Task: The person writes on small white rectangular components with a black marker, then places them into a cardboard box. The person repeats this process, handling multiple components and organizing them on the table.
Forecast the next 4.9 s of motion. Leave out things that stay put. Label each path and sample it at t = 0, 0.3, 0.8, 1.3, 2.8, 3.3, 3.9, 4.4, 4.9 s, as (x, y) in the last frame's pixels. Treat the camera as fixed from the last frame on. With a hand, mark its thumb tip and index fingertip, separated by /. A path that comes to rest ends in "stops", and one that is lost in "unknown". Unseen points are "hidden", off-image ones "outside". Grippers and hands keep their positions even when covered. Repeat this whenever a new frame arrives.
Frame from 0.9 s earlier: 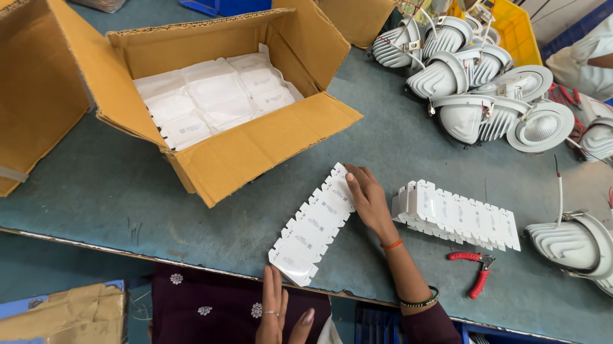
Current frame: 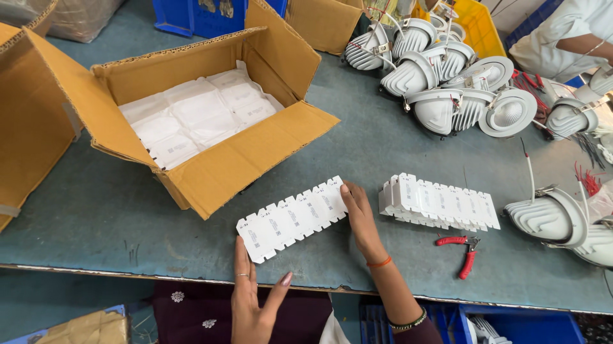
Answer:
white LED driver module: (276, 227) (267, 228) (337, 207) (342, 233) (338, 250) (265, 227) (259, 235) stops
white LED driver module: (294, 218) (289, 218) (349, 193) (341, 212) (325, 217) (292, 230) (313, 232) stops
white LED driver module: (311, 209) (309, 208) (361, 193) (336, 191) (336, 191) (315, 221) hidden hidden hidden
white LED driver module: (327, 202) (328, 198) (343, 197) (359, 196) (355, 200) (334, 219) (345, 220) stops
white LED driver module: (338, 193) (341, 189) (355, 193) (367, 197) (368, 198) (356, 213) (342, 229) (355, 225) (357, 209)
left hand: (287, 277)/(239, 235) (276, 285)/(228, 238) (352, 259)/(325, 200) (360, 251)/(336, 211) (346, 266)/(337, 222) (284, 250)/(300, 236) (330, 244)/(319, 208) (327, 242)/(316, 217) (322, 251)/(314, 195)
right hand: (344, 188)/(338, 183) (349, 187)/(346, 178) (388, 199)/(374, 181) (374, 174)/(369, 161) (340, 211)/(356, 187) (324, 230)/(322, 202) (357, 217)/(351, 210) (352, 233)/(357, 213) (359, 213)/(359, 199)

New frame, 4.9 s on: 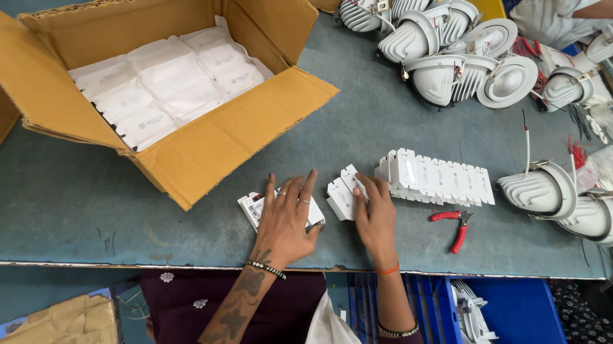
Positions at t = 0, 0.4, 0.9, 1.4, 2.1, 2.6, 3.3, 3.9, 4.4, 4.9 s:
white LED driver module: (252, 210) (252, 210) (252, 210) (266, 218) (279, 225) (258, 222) (273, 225) (263, 223) (286, 216) (277, 203)
white LED driver module: (313, 211) (282, 198) (286, 196) (303, 206) (303, 206) (303, 206) (303, 206) (303, 206) (306, 207) (311, 199)
left hand: (319, 227)/(311, 170) (333, 222)/(332, 183) (335, 234)/(319, 187) (295, 242)/(258, 170) (300, 243)/(270, 192) (272, 227)/(249, 194) (276, 215)/(271, 195) (287, 240)/(272, 190) (316, 242)/(297, 182) (337, 241)/(324, 176)
right hand: (357, 188)/(357, 174) (360, 196)/(365, 179) (364, 195)/(365, 179) (360, 196)/(363, 178) (347, 201)/(359, 177) (348, 200)/(359, 177) (347, 200)/(359, 177) (346, 199)/(358, 177) (341, 206)/(356, 181) (324, 209)/(336, 170)

